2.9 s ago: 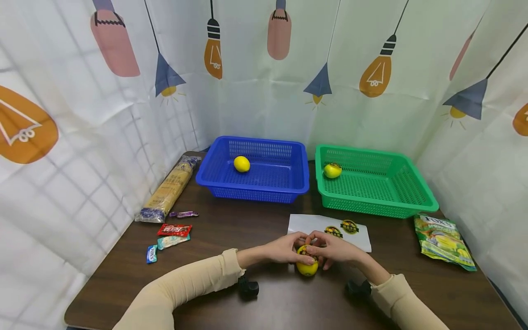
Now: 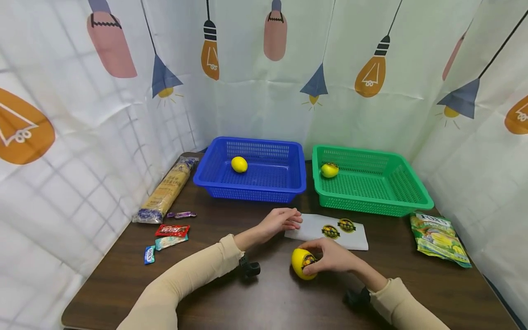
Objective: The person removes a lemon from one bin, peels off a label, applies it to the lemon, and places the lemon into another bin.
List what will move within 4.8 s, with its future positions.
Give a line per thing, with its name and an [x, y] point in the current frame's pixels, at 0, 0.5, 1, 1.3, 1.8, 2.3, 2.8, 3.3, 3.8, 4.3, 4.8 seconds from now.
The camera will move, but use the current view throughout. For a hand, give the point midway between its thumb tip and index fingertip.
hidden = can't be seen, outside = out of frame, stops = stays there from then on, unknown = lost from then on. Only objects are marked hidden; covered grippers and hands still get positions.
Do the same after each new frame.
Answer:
yellow lemon with label: [304, 263] [326, 220] [354, 158] [358, 144] [355, 155] [349, 170] [344, 178] stops
left hand: [291, 215] [302, 206] [314, 195] [316, 192] [315, 194] [316, 195] [317, 195] [316, 195] [317, 195] [307, 211] [287, 222]
right hand: [292, 263] [318, 218] [348, 157] [352, 140] [348, 152] [343, 167] [340, 175] [339, 168] [337, 147] [319, 193] [302, 220]

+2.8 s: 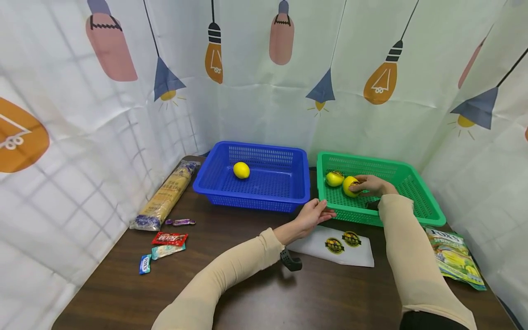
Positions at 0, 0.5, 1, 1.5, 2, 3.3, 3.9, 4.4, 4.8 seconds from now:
yellow lemon: [241, 171] [241, 171] [241, 171] [241, 171] [241, 171] [241, 171] [243, 170] [244, 174] [250, 158]
left hand: [321, 206] [321, 206] [322, 205] [310, 222] [289, 233] [236, 143] [235, 166] [236, 172] [243, 155]
right hand: [346, 183] [345, 177] [344, 155] [324, 205] [305, 232] [296, 193] stops

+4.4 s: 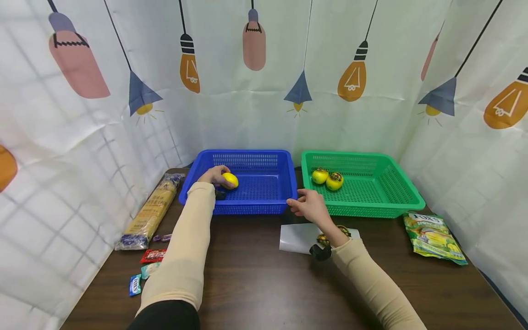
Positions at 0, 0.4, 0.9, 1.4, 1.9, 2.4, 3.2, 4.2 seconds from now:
yellow lemon: [230, 181] [235, 164] [249, 143] [284, 202] [306, 262] [310, 273] stops
left hand: [222, 179] [228, 161] [243, 142] [279, 202] [301, 263] [305, 276] [305, 231] [299, 231]
right hand: [284, 197] [284, 195] [288, 194] [302, 212] [311, 234] [313, 240] stops

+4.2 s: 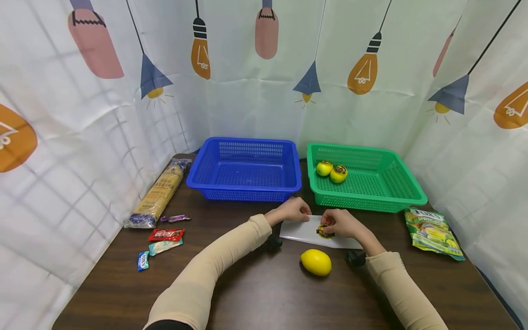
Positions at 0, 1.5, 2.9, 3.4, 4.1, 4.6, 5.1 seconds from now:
black and yellow sticker label: [325, 231] [318, 262] [317, 262] [318, 256] [315, 256] stops
left hand: [303, 220] [308, 246] [309, 261] [312, 258] [308, 262] [308, 262] [307, 255]
right hand: [317, 230] [310, 256] [313, 261] [310, 254] [306, 252] [307, 250] [304, 261]

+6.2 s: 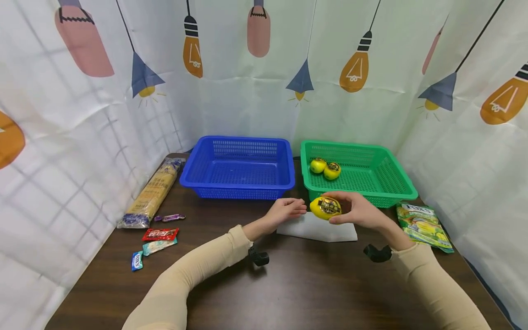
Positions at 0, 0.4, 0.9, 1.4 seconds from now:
yellow lemon: [326, 208] [342, 165] [356, 142] [352, 160]
black and yellow sticker label: [329, 205] [346, 163] [359, 138] [355, 156]
left hand: [297, 204] [304, 188] stops
right hand: [319, 210] [336, 165] [350, 141] [348, 159]

